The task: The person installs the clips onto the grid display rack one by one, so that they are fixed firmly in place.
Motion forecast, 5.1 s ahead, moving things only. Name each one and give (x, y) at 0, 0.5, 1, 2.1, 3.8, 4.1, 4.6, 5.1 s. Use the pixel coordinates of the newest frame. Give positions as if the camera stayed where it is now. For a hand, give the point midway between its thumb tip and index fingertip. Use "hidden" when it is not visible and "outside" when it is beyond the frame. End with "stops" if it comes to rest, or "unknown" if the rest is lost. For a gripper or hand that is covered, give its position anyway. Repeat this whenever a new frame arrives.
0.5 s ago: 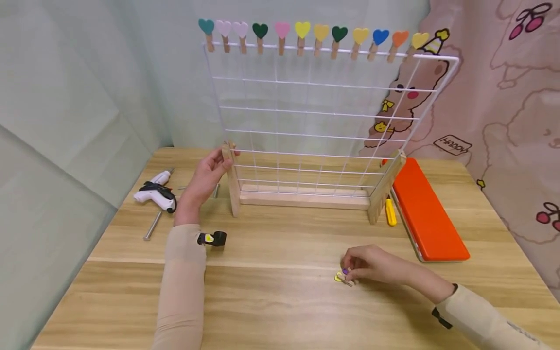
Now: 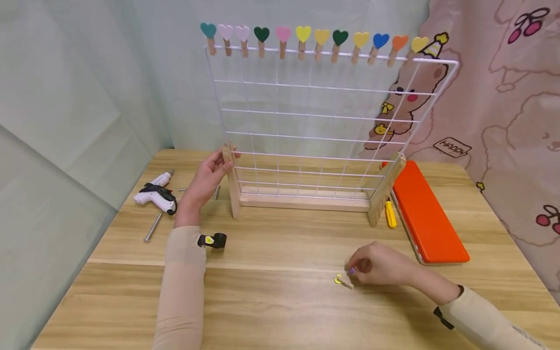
purple heart wooden clip: (352, 271) (386, 193) (439, 74) (441, 48) (434, 49) stops
right hand: (342, 272) (354, 211) (438, 69) (441, 37) unknown

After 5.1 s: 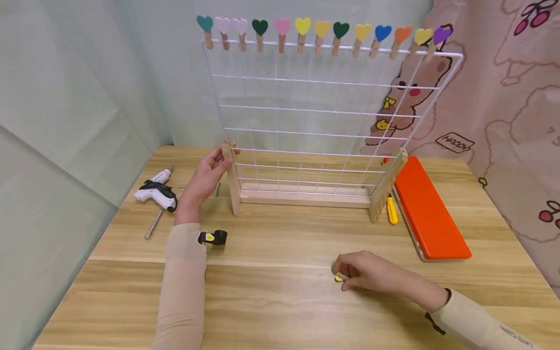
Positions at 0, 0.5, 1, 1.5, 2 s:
yellow heart wooden clip: (339, 278) (350, 248) (406, 160) (468, 78) (471, 41)
right hand: (329, 283) (338, 249) (394, 161) (461, 73) (466, 30)

